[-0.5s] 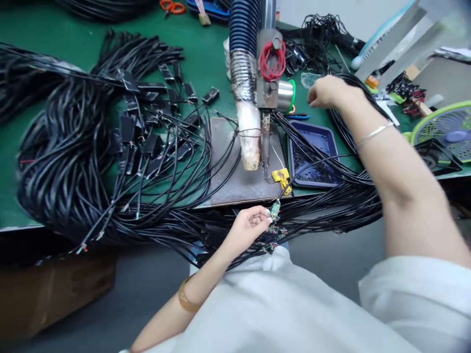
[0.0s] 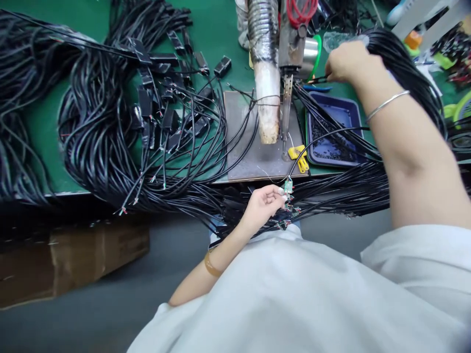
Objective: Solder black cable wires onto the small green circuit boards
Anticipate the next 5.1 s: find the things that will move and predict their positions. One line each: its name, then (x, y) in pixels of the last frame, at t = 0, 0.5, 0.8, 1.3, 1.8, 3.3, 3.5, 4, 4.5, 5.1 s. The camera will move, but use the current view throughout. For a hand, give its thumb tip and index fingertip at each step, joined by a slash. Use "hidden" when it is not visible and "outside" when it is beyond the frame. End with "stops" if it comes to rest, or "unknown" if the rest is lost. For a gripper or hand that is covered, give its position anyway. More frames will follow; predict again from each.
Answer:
small green circuit board with black lead: (288, 186) (298, 181) (303, 188) (303, 188) (302, 188) (296, 188) (296, 188) (295, 188) (293, 186) (295, 190)
black snips: (319, 79) (348, 206) (312, 212) (310, 212) (310, 213) (305, 211) (305, 211) (301, 210) (300, 209) (302, 213)
black cable with stripped wire ends: (279, 197) (288, 190) (294, 197) (294, 199) (293, 201) (290, 200) stops
left hand: (290, 198)/(284, 197) (295, 187)/(292, 189) (302, 185)/(300, 192) (302, 187)/(299, 194) (301, 186)/(298, 194) (295, 189)/(292, 195) stops
right hand: (366, 10)/(332, 61) (335, 219)/(330, 211) (306, 217)/(303, 222) (304, 216)/(306, 225) (305, 215)/(305, 223) (301, 212)/(302, 222) (301, 212)/(303, 223) (299, 211)/(297, 219) (297, 209)/(294, 217) (299, 214)/(293, 215)

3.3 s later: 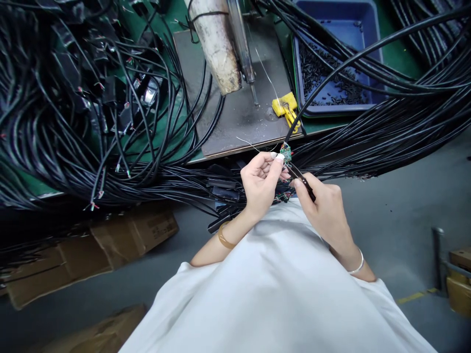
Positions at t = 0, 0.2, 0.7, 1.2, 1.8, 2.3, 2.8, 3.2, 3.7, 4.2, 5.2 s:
small green circuit board with black lead: (286, 153) (286, 153) (285, 154) (282, 152) (286, 155) (283, 154) (283, 153) (283, 153) (282, 152) (277, 150) (287, 165)
black snips: (302, 180) (302, 180) (298, 180) (296, 179) (299, 182) (301, 176) (293, 173) (292, 172) (288, 169) (286, 165) (338, 171)
black cable with stripped wire ends: (280, 170) (280, 170) (280, 169) (276, 169) (277, 173) (274, 173) (276, 171) (276, 172) (276, 171) (272, 174) (274, 184)
left hand: (284, 155)/(283, 162) (284, 155)/(283, 162) (284, 157)/(282, 162) (279, 153)/(280, 163) (282, 154)/(281, 164) (279, 152)/(278, 163) (280, 153)/(280, 168) (280, 154)/(281, 168) (279, 152)/(280, 168) (273, 150)/(274, 161) (289, 162)/(277, 181)
right hand: (297, 182)/(299, 194) (297, 182)/(300, 195) (295, 181)/(294, 190) (292, 179)/(290, 189) (295, 184)/(288, 186) (303, 183)/(297, 175) (295, 184)/(295, 166) (293, 181)/(295, 163) (296, 178)/(292, 160) (289, 175)/(288, 157) (318, 163)/(305, 147)

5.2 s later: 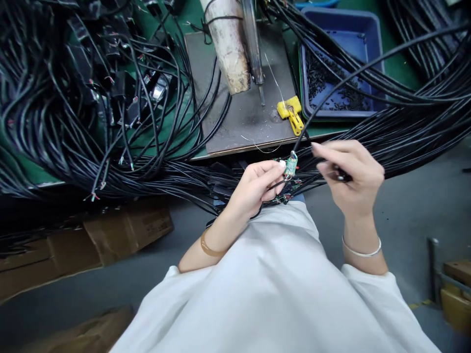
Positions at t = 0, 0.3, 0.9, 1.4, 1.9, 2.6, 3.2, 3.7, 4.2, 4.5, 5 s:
small green circuit board with black lead: (291, 166) (289, 174) (295, 155) (299, 151) (294, 144) (295, 142) (296, 143) (296, 144) (295, 144) stops
black snips: (340, 174) (311, 159) (313, 139) (315, 132) (319, 140) (312, 153) (311, 154) (311, 153) (310, 154) stops
black cable with stripped wire ends: (277, 183) (273, 180) (279, 166) (282, 166) (280, 163) (281, 162) (283, 164) (282, 165) (282, 165) (282, 166) (275, 166)
left hand: (293, 163)/(280, 181) (288, 163)/(277, 182) (288, 161)/(284, 163) (289, 155)/(290, 159) (285, 150)/(287, 155) (286, 149)/(288, 156) (285, 153)/(290, 156) (285, 154)/(289, 157) (284, 154)/(289, 158) (284, 155)/(290, 158) (282, 160)/(290, 158)
right hand: (321, 165)/(309, 149) (295, 162)/(282, 159) (297, 149)/(292, 149) (298, 145)/(295, 146) (320, 139)/(315, 135) (311, 159)/(310, 154) (310, 158)/(307, 155) (311, 159)/(309, 156) (309, 160)/(307, 156) (311, 159)/(309, 156) (308, 159)/(310, 159)

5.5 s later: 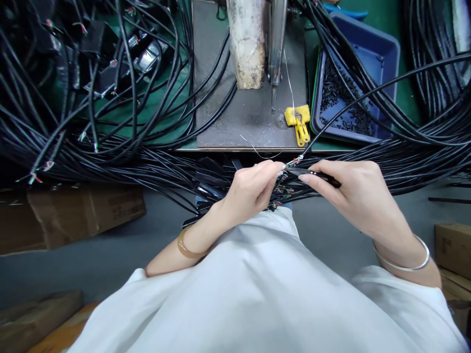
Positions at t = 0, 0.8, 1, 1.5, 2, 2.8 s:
black snips: (308, 174) (300, 175) (304, 174) (304, 176) (303, 178) (297, 178)
black cable with stripped wire ends: (278, 176) (264, 181) stops
left hand: (275, 176)/(288, 172) (280, 174)/(280, 180) (279, 174)/(280, 181) (279, 176)/(280, 182) (279, 176)/(279, 184) (279, 176)/(277, 186)
right hand: (303, 177)/(308, 179) (299, 174)/(313, 188) (299, 177)/(309, 186) (299, 178)/(310, 188) (298, 182)/(308, 183) (296, 185)/(312, 187)

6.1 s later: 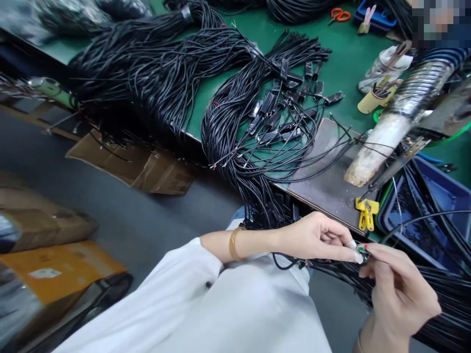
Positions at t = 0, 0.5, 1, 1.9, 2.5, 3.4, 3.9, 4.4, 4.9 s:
small green circuit board with black lead: (362, 253) (361, 250) (365, 238) (367, 239) (360, 231) (359, 225) (358, 226) (357, 224) (356, 222)
black cable with stripped wire ends: hidden (248, 151) (297, 181) (339, 229) (335, 219) (332, 215) (332, 217) (331, 215) (330, 213)
left hand: (368, 279)/(354, 263) (250, 152)/(250, 155) (297, 181)/(324, 174) (336, 234)/(359, 234) (349, 223)/(339, 237) (346, 221)/(350, 224) (346, 222)/(349, 227) (345, 221)/(351, 226) (345, 221)/(346, 226)
right hand: (371, 254)/(364, 253) (370, 250)/(375, 241) (370, 234)/(369, 221) (374, 234)/(370, 220) (369, 224)/(361, 212) (367, 216)/(360, 205) (368, 214)/(359, 203) (366, 213)/(359, 201) (364, 213)/(358, 199)

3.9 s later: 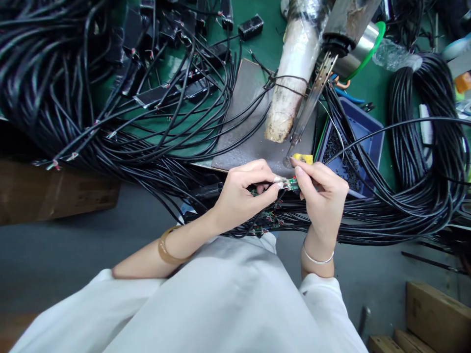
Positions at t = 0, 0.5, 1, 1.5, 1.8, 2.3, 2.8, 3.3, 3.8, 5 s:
small green circuit board with black lead: (291, 184) (290, 183) (289, 181) (289, 173) (290, 168) (291, 163) (290, 166) (292, 164) (293, 164) (288, 169)
black cable with stripped wire ends: (265, 183) (264, 181) (264, 179) (263, 171) (265, 169) (265, 163) (264, 164) (266, 165) (266, 167) (264, 169)
left hand: (279, 184)/(283, 188) (279, 183)/(285, 187) (279, 183)/(281, 188) (278, 175)/(275, 181) (279, 171)/(277, 176) (279, 165)/(279, 170) (277, 166)/(278, 171) (279, 166)/(281, 171) (279, 167)/(279, 174) (277, 169)/(277, 177)
right hand: (299, 170)/(290, 160) (297, 169)/(289, 157) (296, 169)/(288, 155) (315, 194)/(324, 184) (292, 180)/(294, 182) (290, 174)/(293, 176) (287, 176)/(293, 183) (287, 174)/(292, 180) (288, 172)/(292, 177) (285, 177)/(289, 183)

